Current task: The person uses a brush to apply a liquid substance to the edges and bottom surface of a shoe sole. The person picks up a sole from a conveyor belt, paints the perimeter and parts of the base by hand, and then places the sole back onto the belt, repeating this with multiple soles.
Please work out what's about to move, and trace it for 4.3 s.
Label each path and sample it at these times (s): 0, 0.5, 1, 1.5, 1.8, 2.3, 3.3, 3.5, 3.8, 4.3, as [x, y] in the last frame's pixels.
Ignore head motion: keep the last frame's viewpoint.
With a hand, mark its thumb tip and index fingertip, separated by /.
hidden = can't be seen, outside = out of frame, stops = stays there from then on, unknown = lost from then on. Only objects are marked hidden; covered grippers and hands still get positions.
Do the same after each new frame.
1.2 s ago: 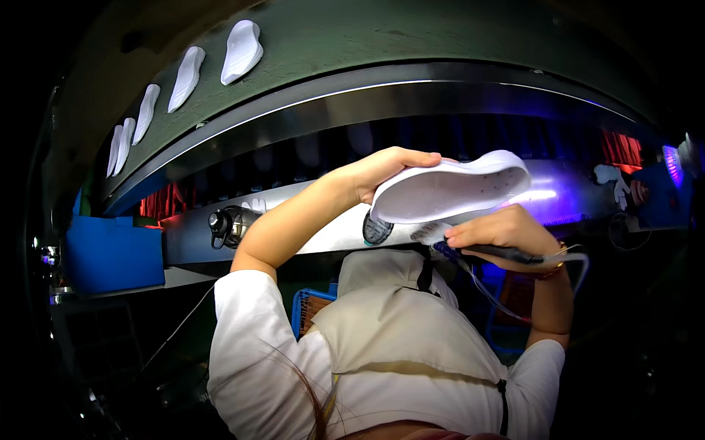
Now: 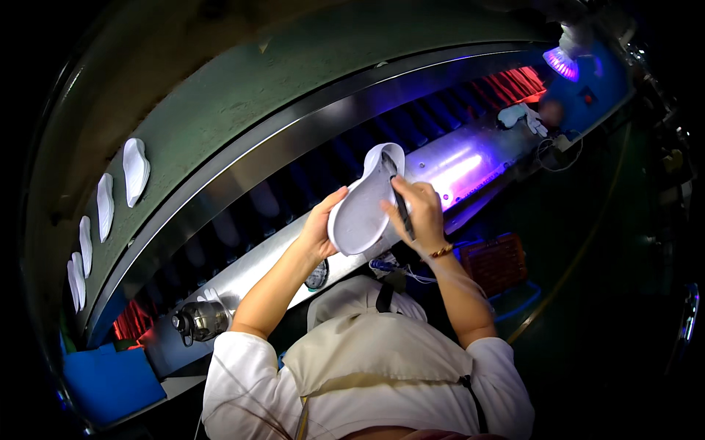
white shoe sole: [365, 201] [306, 158] [172, 131] stops
black glue brush with hose: [399, 200] [435, 236] [421, 239] [396, 245] [377, 240] [351, 230] [344, 238] stops
black shoe sole: [317, 275] [317, 275] [317, 275] [324, 245] [343, 227] stops
left hand: [346, 191]/[370, 192] [258, 162]/[289, 149] [287, 208]/[297, 209] [323, 274]/[319, 271] [345, 268]/[340, 260] [293, 297]/[289, 291] [289, 302]/[289, 298] [291, 295]/[290, 298] [303, 280]/[300, 289] [304, 310]/[298, 312]
right hand: [391, 202]/[401, 182] [453, 226]/[424, 234] [417, 230]/[407, 226] [403, 246]/[400, 238] [391, 244]/[385, 236] [365, 230]/[354, 225] [363, 249]/[347, 249] [355, 249]/[344, 251] [324, 298]/[319, 302] [398, 338]/[396, 329]

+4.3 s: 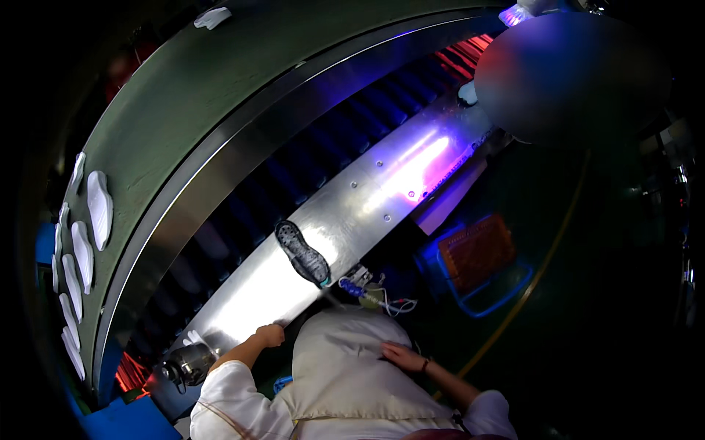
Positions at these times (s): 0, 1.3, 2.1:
left hand: [284, 339]/[279, 341] [286, 340]/[279, 343] [313, 324]/[310, 320]
right hand: [382, 355]/[380, 344] [389, 366]/[396, 349] [415, 347]/[411, 340]

